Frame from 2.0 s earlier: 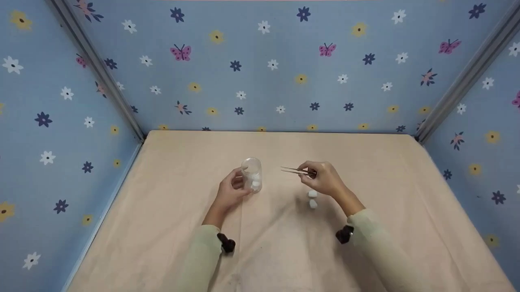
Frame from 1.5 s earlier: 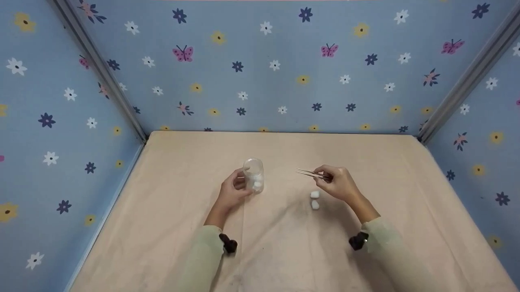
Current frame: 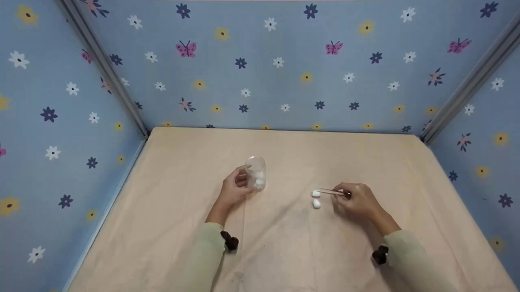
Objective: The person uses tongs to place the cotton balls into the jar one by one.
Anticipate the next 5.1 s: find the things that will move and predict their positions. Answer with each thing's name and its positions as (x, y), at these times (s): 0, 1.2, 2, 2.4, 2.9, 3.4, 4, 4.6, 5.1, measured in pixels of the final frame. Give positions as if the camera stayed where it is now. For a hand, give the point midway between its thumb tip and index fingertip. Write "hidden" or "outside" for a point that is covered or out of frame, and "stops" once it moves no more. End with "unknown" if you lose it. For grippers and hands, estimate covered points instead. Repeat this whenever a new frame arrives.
metal tweezers: (332, 192) (332, 194) (330, 192) (329, 189) (328, 181) (326, 177) (321, 172) (314, 167) (305, 164)
white cotton ball: (316, 193) (317, 193) (315, 191) (314, 188) (312, 179) (311, 175) (305, 170) (298, 166) (289, 163)
right hand: (329, 190) (327, 193) (325, 191) (324, 188) (323, 180) (321, 176) (316, 171) (309, 166) (299, 163)

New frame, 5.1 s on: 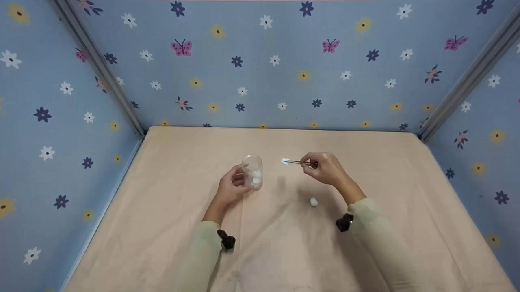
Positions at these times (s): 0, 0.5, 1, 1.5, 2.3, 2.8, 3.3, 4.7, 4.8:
metal tweezers: (301, 163) (290, 160) (279, 159) (271, 158) (269, 159) (270, 158) (271, 159) (300, 163) (302, 165)
white cotton ball: (285, 161) (274, 159) (263, 158) (256, 158) (255, 157) (249, 178) stops
right hand: (296, 161) (285, 159) (275, 157) (268, 156) (265, 157) (266, 156) (267, 157) (294, 162) (296, 163)

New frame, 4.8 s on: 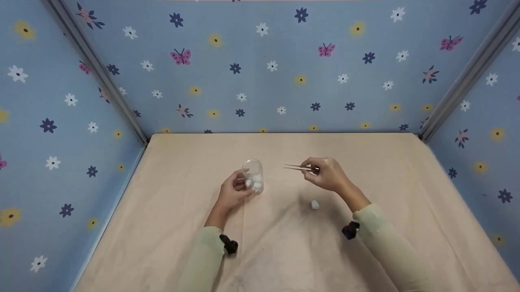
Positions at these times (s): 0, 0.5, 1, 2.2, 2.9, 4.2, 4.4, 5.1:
metal tweezers: (301, 168) (312, 171) (323, 175) (330, 195) (331, 202) (330, 203) (330, 202) (334, 191)
white cotton ball: (314, 204) (314, 204) (314, 204) (314, 204) (314, 204) (314, 206) (313, 205) (316, 192)
right hand: (296, 167) (306, 169) (317, 174) (325, 192) (326, 199) (325, 202) (325, 201) (330, 189)

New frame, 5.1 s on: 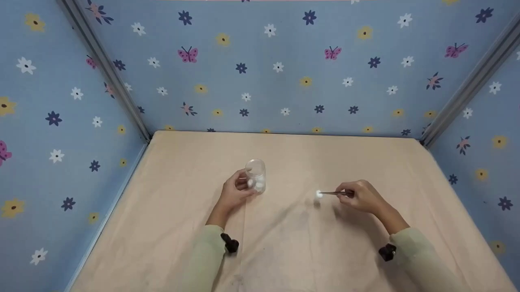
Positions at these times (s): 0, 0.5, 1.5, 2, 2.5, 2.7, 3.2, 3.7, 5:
metal tweezers: (336, 193) (336, 188) (328, 177) (323, 172) (316, 168) (312, 167) (299, 163) (290, 161) (275, 163)
white cotton ball: (318, 194) (320, 188) (311, 176) (307, 171) (300, 166) (296, 166) (284, 162) (276, 161) (261, 162)
right hand: (332, 192) (332, 186) (323, 175) (317, 170) (311, 166) (307, 165) (296, 161) (286, 160) (272, 161)

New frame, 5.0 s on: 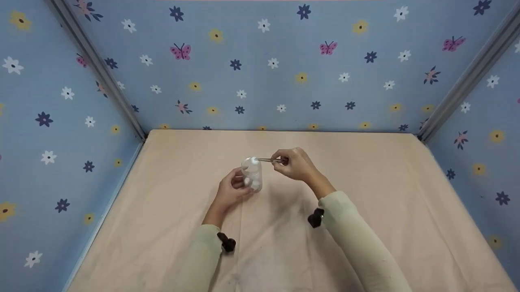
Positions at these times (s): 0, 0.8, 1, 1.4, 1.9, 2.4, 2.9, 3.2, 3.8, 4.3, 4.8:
metal tweezers: (271, 161) (270, 161) (270, 162) (275, 164) (287, 163) (297, 163) (299, 164) (301, 164) (307, 166) (310, 169) (313, 173)
white cotton ball: (255, 161) (254, 164) (254, 175) stops
right hand: (267, 159) (266, 159) (267, 160) (272, 162) (283, 162) (292, 162) (294, 162) (296, 162) (302, 165) stops

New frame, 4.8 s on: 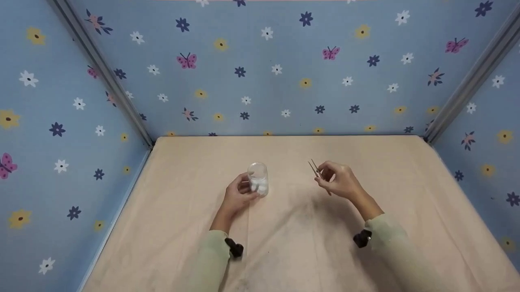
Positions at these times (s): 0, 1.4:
metal tweezers: (319, 177) (316, 189)
right hand: (311, 172) (308, 183)

